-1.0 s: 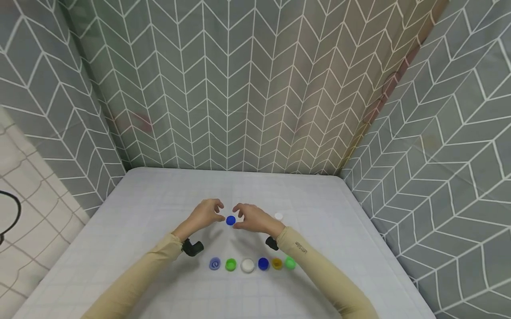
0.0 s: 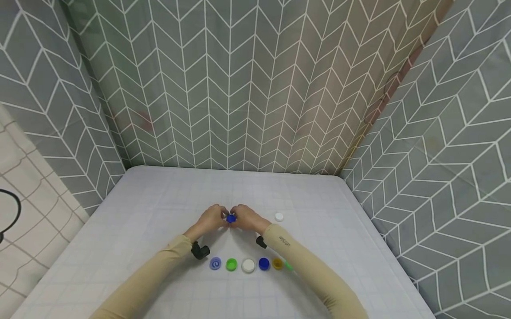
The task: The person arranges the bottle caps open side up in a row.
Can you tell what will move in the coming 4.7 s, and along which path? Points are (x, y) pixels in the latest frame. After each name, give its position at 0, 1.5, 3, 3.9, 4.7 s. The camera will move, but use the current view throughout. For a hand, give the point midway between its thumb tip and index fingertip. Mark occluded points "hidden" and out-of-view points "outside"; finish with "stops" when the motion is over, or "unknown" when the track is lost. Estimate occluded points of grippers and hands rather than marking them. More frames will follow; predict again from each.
blue bottle cap: (231, 219) (244, 219) (263, 222) (266, 224) (290, 222)
left hand: (226, 223) (241, 223) (259, 226) (263, 228) (288, 226)
right hand: (228, 221) (243, 222) (263, 226) (265, 227) (290, 225)

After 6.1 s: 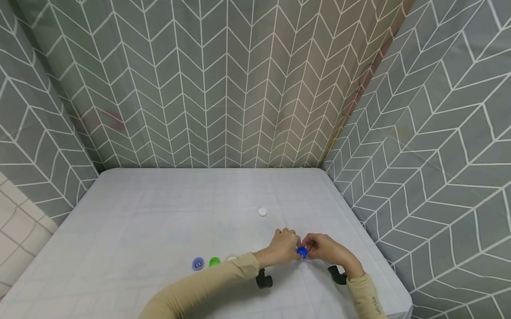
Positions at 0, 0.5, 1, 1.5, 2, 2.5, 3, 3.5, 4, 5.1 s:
small white bottle cap: (262, 212) (262, 212) (262, 212) (262, 212) (262, 212) (262, 212) (262, 212) (262, 213) (261, 214) (259, 222)
left hand: (300, 257) (299, 260) (300, 259) (286, 253) (265, 235) (254, 220) (256, 219) (257, 223) (256, 220) (256, 228)
right hand: (305, 255) (303, 256) (300, 254) (287, 248) (276, 233) (270, 218) (266, 218) (262, 219) (262, 218) (259, 225)

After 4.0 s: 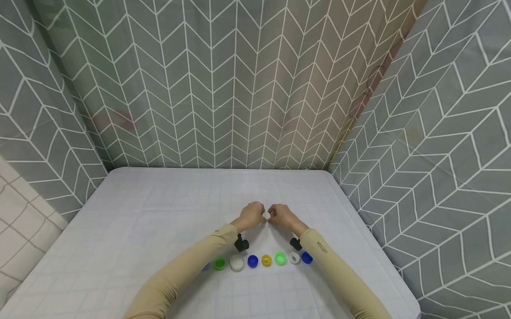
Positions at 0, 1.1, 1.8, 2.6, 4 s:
small white bottle cap: (267, 215) (264, 223) (265, 227) (265, 228) (296, 235)
left hand: (262, 221) (262, 229) (262, 231) (263, 232) (292, 241)
right hand: (268, 219) (265, 227) (265, 230) (266, 232) (296, 240)

